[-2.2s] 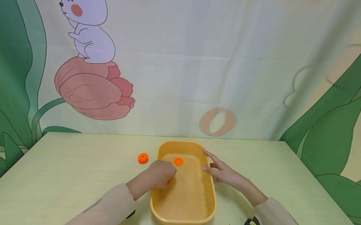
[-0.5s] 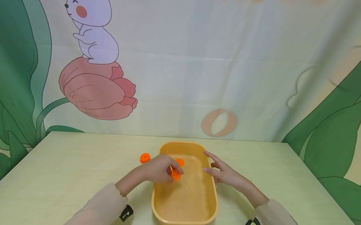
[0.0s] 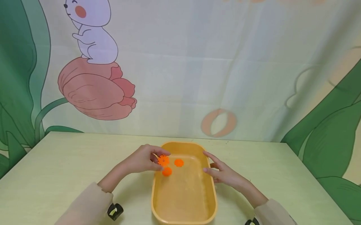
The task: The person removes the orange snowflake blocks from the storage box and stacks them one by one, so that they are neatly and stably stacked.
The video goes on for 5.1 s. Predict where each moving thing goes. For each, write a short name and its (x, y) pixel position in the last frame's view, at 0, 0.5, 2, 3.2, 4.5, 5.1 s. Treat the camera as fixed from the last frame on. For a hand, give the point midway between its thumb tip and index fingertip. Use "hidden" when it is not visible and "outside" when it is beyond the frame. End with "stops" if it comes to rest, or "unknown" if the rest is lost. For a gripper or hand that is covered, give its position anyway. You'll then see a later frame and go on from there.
orange snowflake block: (164, 161) (148, 153) (144, 156) stops
left hand: (168, 159) (154, 151) (150, 153) (163, 155) (168, 168) (168, 168)

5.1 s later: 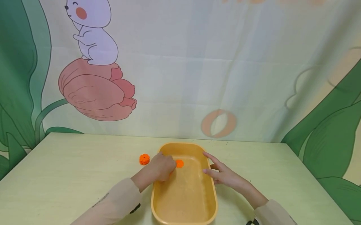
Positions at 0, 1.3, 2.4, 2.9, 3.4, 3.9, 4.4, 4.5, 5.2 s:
orange snowflake block: (168, 175) (161, 157) (143, 152) (144, 153) (144, 156) stops
left hand: (168, 169) (167, 153) (150, 149) (151, 150) (151, 154) (152, 152) (170, 147) (174, 149) (183, 158)

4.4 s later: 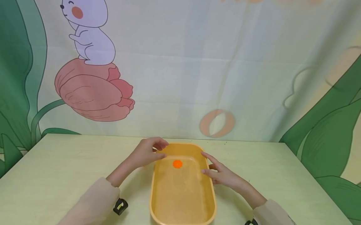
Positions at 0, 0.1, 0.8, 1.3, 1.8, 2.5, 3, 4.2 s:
orange snowflake block: (178, 164) (178, 164) (178, 164) (177, 168) (175, 170) (174, 173) (173, 165) (145, 150)
left hand: (168, 148) (173, 150) (181, 158) (178, 163) (176, 165) (175, 166) (175, 161) (151, 147)

